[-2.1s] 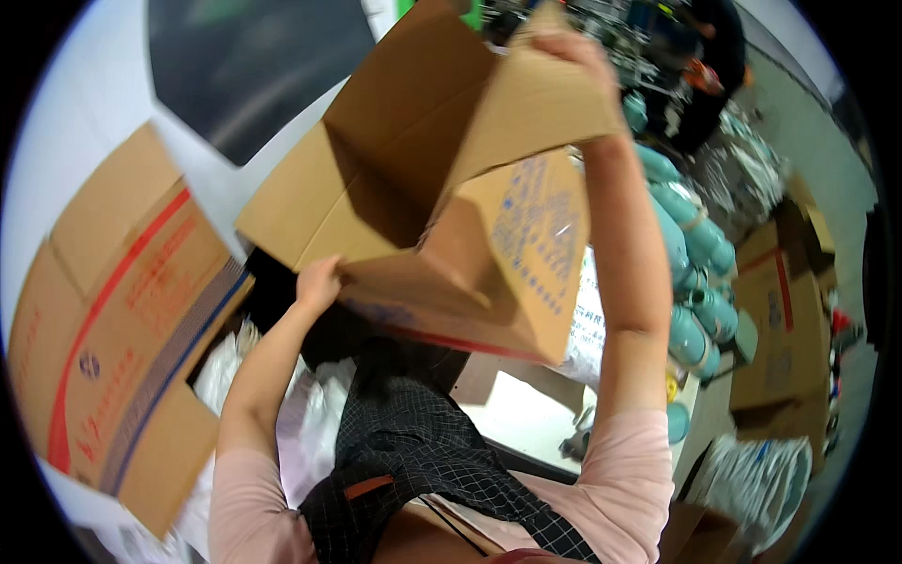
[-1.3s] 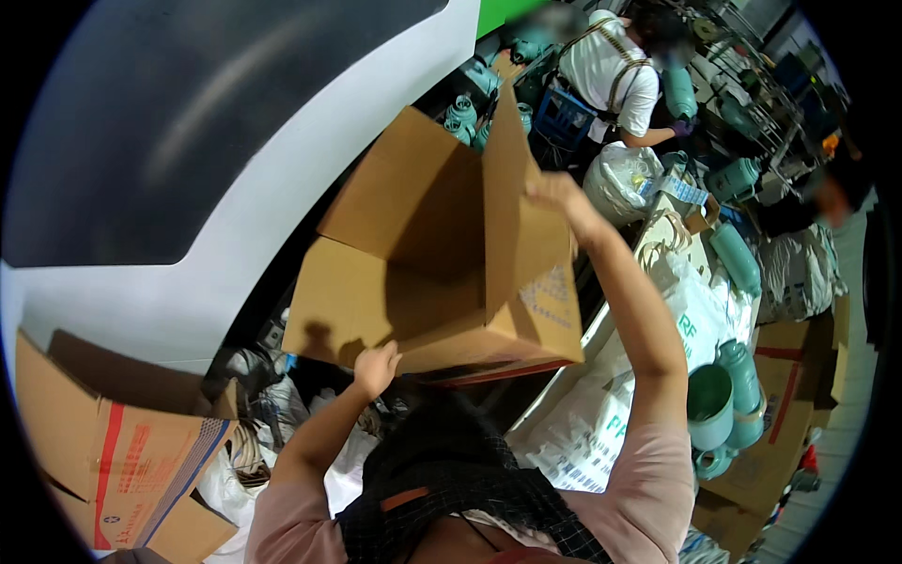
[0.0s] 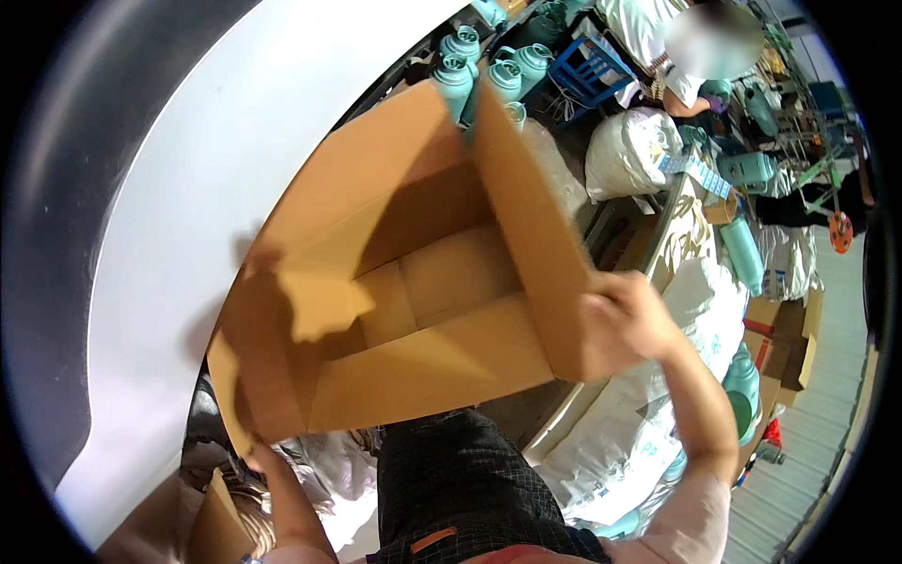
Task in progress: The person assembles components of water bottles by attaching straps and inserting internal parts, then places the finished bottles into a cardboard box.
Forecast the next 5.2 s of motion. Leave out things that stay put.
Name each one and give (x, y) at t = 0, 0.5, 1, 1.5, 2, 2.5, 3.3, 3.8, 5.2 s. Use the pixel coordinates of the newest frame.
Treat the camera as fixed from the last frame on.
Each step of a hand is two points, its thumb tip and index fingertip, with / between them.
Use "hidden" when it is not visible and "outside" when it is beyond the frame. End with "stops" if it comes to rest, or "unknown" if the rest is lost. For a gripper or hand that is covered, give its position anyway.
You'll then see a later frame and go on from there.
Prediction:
open cardboard box: (416, 282) (339, 273) (346, 228) (346, 228) (346, 228) (346, 228) (361, 213) (374, 197) (374, 197)
teal thermos shell: (513, 116) (513, 116) (520, 92) (548, 84) (606, 117) (582, 136) (602, 140) (589, 123) (652, 118)
thin teal plastic sprue: hidden hidden (498, 112) (527, 123) (492, 161) (558, 163) (554, 168) (551, 172) hidden
left hand: (249, 431)/(246, 432) (323, 457)/(327, 456) (433, 391)/(436, 394) (540, 231)/(520, 202) (541, 155)/(515, 143) (535, 238)/(530, 245) (445, 239)/(421, 234) (595, 150)/(557, 113) (608, 214)/(605, 200)
right hand: (590, 301)/(590, 296) (478, 201)/(478, 198) (489, 125)/(513, 129) (517, 133)/(532, 115) (608, 218)/(610, 222) (555, 187)/(554, 185) (627, 184)/(626, 186) (601, 200)/(591, 202) (612, 210)/(587, 181)

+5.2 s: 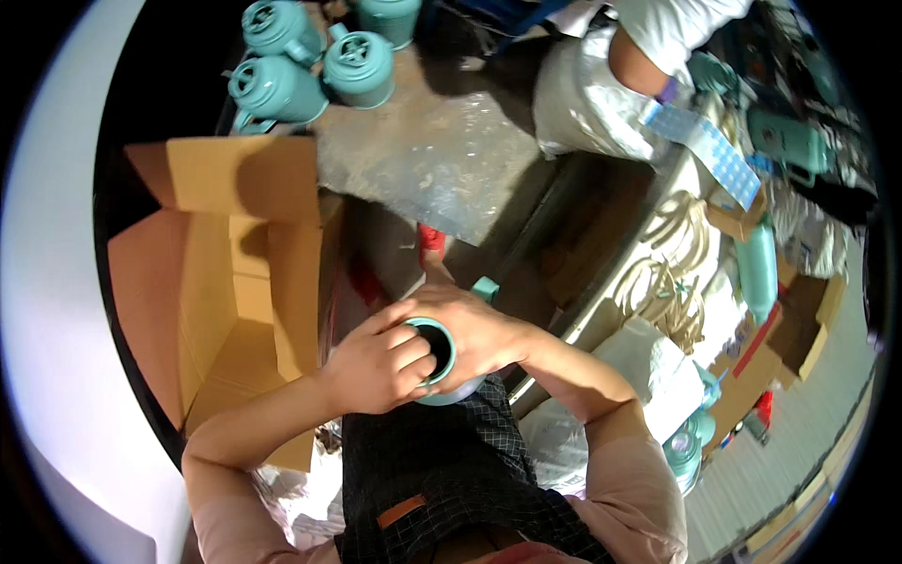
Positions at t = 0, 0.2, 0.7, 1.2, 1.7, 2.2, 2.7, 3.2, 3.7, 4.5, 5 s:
teal thermos shell: (444, 360) (434, 356) (465, 340) (504, 270) (493, 418) (489, 451) (388, 345) (423, 362) (361, 356) (345, 307) (191, 325)
thin teal plastic sprue: hidden hidden (444, 337) (478, 271) (333, 298) (484, 298) (575, 296) (464, 146) outside hidden hidden
left hand: (424, 388)/(421, 367) (398, 381)/(415, 356) (455, 386)/(457, 275) (500, 299)/(482, 215) (343, 340)/(396, 289) (317, 419)/(363, 339) (359, 373)/(292, 284) (453, 389)/(391, 342) (404, 377)/(328, 345) (389, 335)/(306, 297) (241, 331)/(177, 329)
right hand: (428, 386)/(401, 327) (409, 384)/(397, 319) (439, 379)/(452, 297) (565, 295)/(572, 286) (504, 411)/(488, 392) (473, 435)/(465, 423) (569, 287)/(573, 278) (455, 150)/(447, 123) outside outside (416, 144)/(407, 134)

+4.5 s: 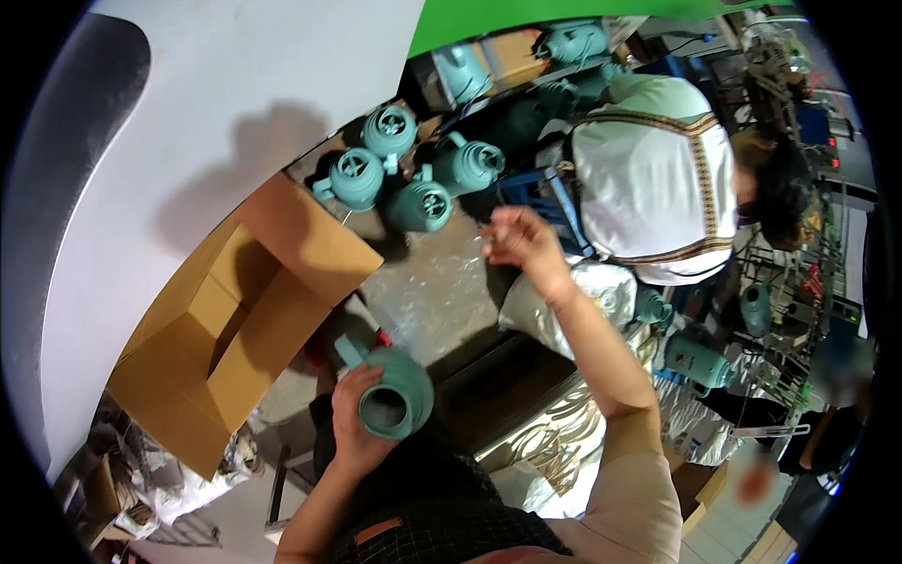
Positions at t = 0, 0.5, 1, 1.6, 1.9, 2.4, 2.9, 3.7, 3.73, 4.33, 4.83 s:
teal thermos shell: (392, 395) (278, 356) (457, 357) (523, 407) (528, 418) (508, 444) (502, 453) (505, 443) (504, 444) (464, 436) (484, 449)
small white sealing ring: hidden hidden hidden hidden hidden (502, 365) (467, 386) (457, 384) (459, 385) (431, 372) (432, 385)
left hand: (405, 419)/(377, 381) (311, 376)/(277, 355) (433, 397)/(431, 343) (452, 405)/(470, 372) (482, 397)/(491, 349) (474, 403)/(483, 382) (456, 400)/(459, 393) (454, 391)/(449, 381) (460, 390)/(457, 378) (429, 363)/(432, 355) (434, 376)/(438, 363)
right hand: (506, 226)/(501, 211) (443, 307)/(440, 296) (467, 351)/(466, 343) (569, 310)/(581, 303) (542, 326)/(542, 323) (489, 387)/(499, 384) (460, 420)/(470, 405) (454, 411)/(461, 389) (451, 408)/(459, 387) (437, 390)/(446, 380) (436, 404)/(448, 391)

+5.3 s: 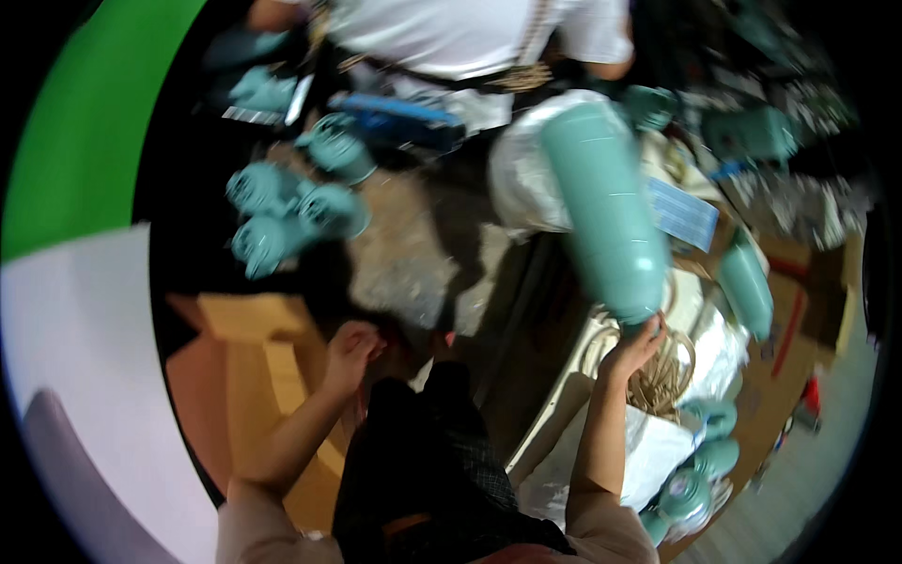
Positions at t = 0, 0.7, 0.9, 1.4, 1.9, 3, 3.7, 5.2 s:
teal thermos shell: (606, 209) (708, 306) stops
teal thermos shell: (334, 213) (356, 218) (399, 249) (402, 260) (402, 261) (463, 266) (390, 316) (430, 423)
left hand: (376, 336)/(376, 330) (359, 234)/(340, 207) (387, 271)/(383, 245) (413, 291)/(412, 276) (415, 290)/(413, 282) (394, 323)/(400, 320) (378, 328)/(342, 287) (440, 405)/(447, 368)
right hand: (653, 315)/(655, 307) (438, 287)/(446, 252) (386, 281)/(384, 235) (404, 283)/(402, 253) (406, 282)/(402, 255) (445, 292)/(446, 290) (486, 322)/(492, 312) (405, 372)/(417, 373)

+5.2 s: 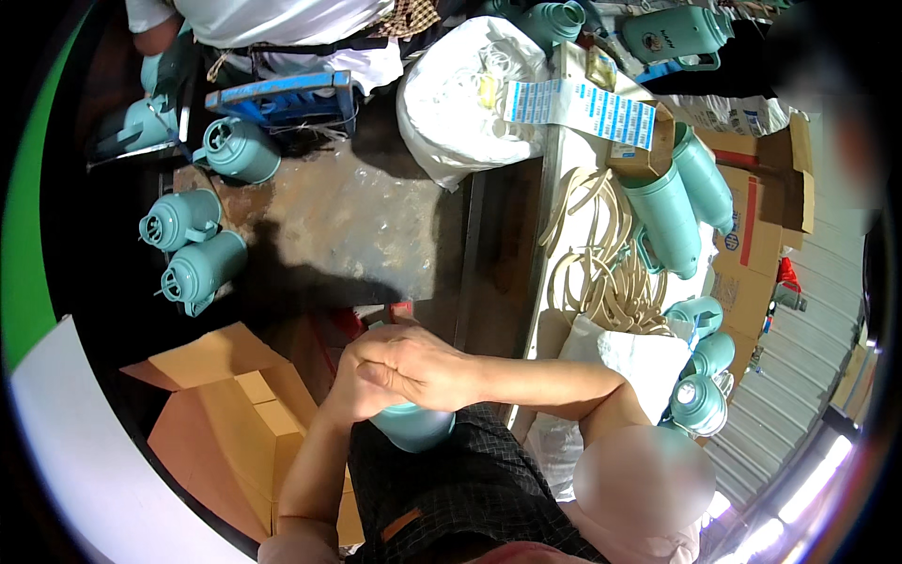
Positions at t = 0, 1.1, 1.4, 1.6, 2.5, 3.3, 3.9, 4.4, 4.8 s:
teal thermos shell: (411, 412) (360, 378) (358, 389) (363, 382) (292, 404) (287, 425) stops
teal thermos shell: (204, 268) (204, 268) (204, 268) (204, 268) (204, 268) (219, 251) (327, 242) (298, 267) (310, 266)
left hand: (414, 391)/(408, 349) (369, 360)/(363, 340) (341, 356)/(333, 360) (361, 351)/(349, 361) (298, 480)/(276, 476) (260, 399)/(233, 391) (295, 301)/(240, 273) (308, 290)/(300, 271) (315, 294)/(309, 282)
right hand: (361, 373)/(375, 369) (370, 381)/(368, 314) (351, 380)/(348, 333) (363, 368)/(360, 324) (271, 490)/(242, 455) (212, 282)/(205, 270) (295, 277)/(304, 268) (299, 300)/(288, 257) (314, 302)/(295, 261)

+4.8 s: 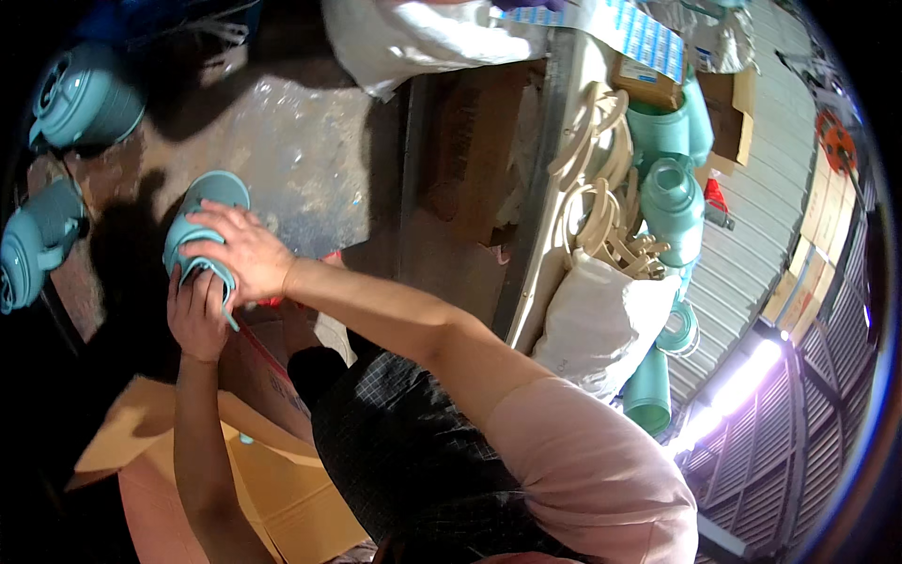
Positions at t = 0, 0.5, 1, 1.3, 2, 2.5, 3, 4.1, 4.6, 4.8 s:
teal thermos shell: (206, 233) (260, 232) (225, 484) (194, 405) stops
teal thermos shell: (39, 243) (39, 243) (39, 243) (30, 237) (261, 257) (232, 254) (230, 246) (307, 299) (343, 179) (345, 189)
left hand: (228, 291)/(215, 276) (276, 339)/(272, 332) (275, 558)/outside (301, 489)/(257, 494) (259, 288)/(203, 272) (255, 300)/(247, 279) (262, 288)/(250, 272) (203, 391)/(198, 368) (295, 325)/(267, 314) (304, 331)/(271, 319)
right hand: (229, 303)/(187, 254) (273, 328)/(216, 293) (208, 513)/(159, 506) unknown

